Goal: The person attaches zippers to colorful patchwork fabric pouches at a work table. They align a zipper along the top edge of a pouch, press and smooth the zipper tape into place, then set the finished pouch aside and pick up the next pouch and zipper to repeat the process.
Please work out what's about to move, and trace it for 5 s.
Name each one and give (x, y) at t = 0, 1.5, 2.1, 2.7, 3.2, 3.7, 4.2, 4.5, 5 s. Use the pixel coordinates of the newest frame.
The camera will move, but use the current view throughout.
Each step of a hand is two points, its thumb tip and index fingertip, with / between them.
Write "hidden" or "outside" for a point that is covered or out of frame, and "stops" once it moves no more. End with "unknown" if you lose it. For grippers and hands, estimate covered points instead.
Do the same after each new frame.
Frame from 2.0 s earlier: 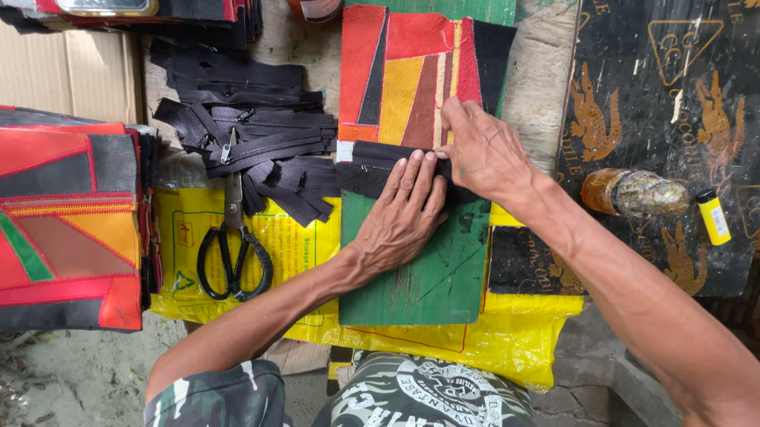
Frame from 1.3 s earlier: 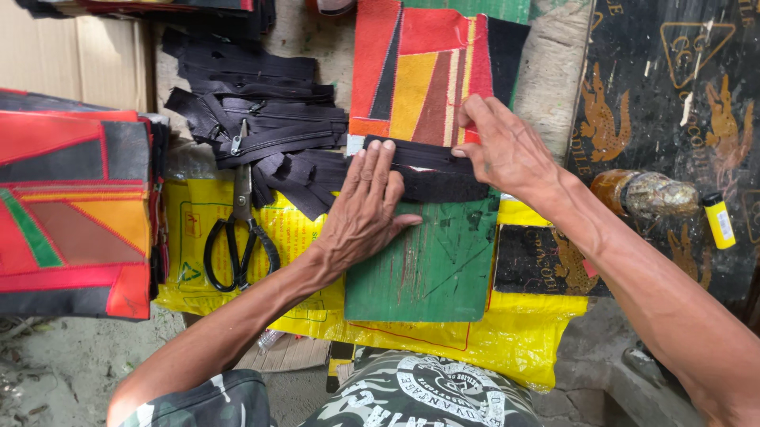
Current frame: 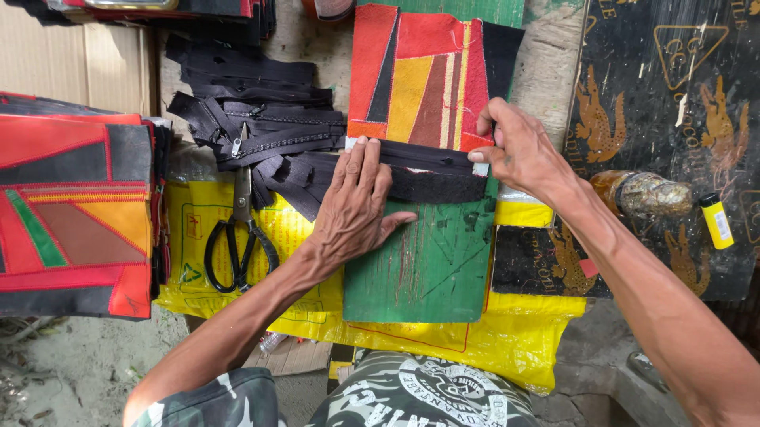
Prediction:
patchwork pouch with cream stripes: (430, 104) (430, 103) (431, 100) (431, 98) (65, 171) (69, 210) stops
patchwork pouch with yellow triangle: hidden hidden hidden outside outside outside outside outside (462, 116)
left hand: (415, 218)/(384, 165) (403, 222)/(376, 175) (405, 221)/(385, 165) (405, 191)/(396, 143) outside (352, 115)/(362, 114) outside outside (414, 104)/(389, 55)
right hand: (478, 156)/(486, 132) (466, 167)/(479, 139) (473, 171)/(470, 156) (468, 163)/(477, 113) (480, 191)/(489, 144) (488, 141)/(484, 130) (485, 163)/(485, 147) (517, 144)/(509, 129) (535, 81)/(556, 57)

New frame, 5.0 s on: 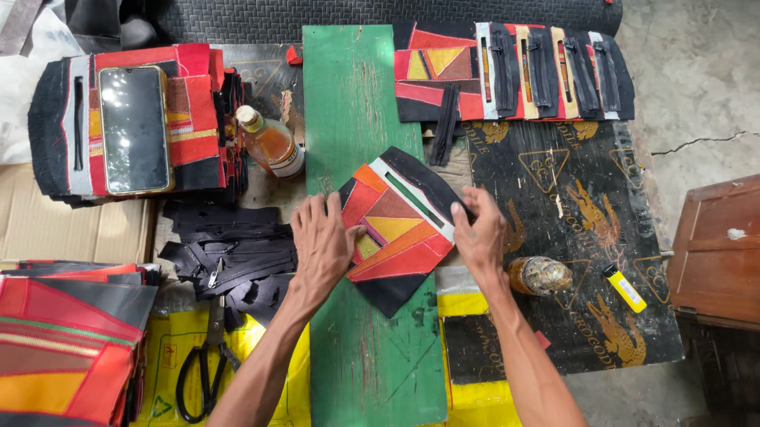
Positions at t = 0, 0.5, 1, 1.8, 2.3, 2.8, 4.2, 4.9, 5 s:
patchwork pouch with yellow triangle: (398, 230) (375, 320) (332, 380) stops
short black zipper: (445, 125) (445, 125) (445, 125) (404, 234) (405, 276) (372, 246) (366, 271) (355, 270) (360, 269)
left hand: (364, 225)/(338, 193) (329, 357)/(330, 336) (271, 415)/(264, 399) (381, 297)/(378, 280) (403, 313)/(400, 296) (384, 290)/(381, 270) (358, 248)/(343, 252) (330, 275)/(319, 277) (327, 308)/(319, 306)
right hand: (452, 198)/(463, 180) (426, 137)/(451, 125) (455, 145)/(458, 137) (410, 254)/(415, 249) (415, 317)/(410, 291) (395, 282)/(384, 263) (378, 258)/(378, 253) (377, 250)/(374, 240) (394, 250)/(390, 241)

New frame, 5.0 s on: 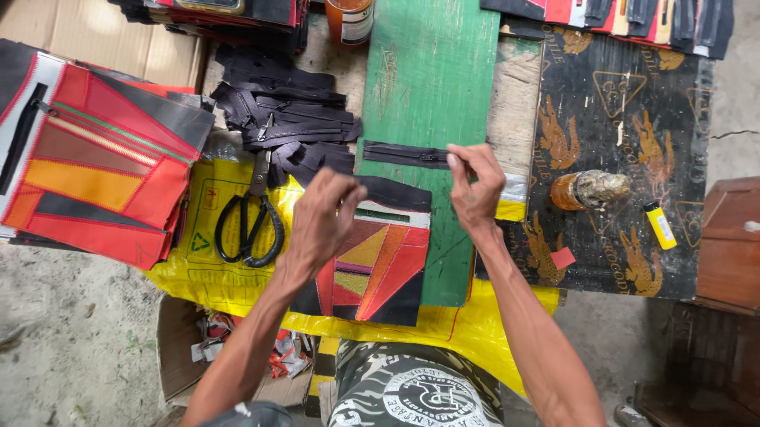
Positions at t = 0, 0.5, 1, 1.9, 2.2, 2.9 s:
patchwork pouch with yellow triangle: (362, 251) (365, 251) (337, 264) (408, 248) (408, 248) (409, 240)
left hand: (364, 191)/(356, 189) (388, 250)/(379, 217) (290, 316)/(278, 279) (362, 239)/(368, 225) (362, 243)/(367, 231) (366, 232)/(369, 219)
right hand: (444, 145)/(441, 135) (408, 233)/(422, 189) (431, 290)/(460, 210) (470, 226)/(473, 204) (476, 216)/(469, 203) (465, 225)/(470, 201)

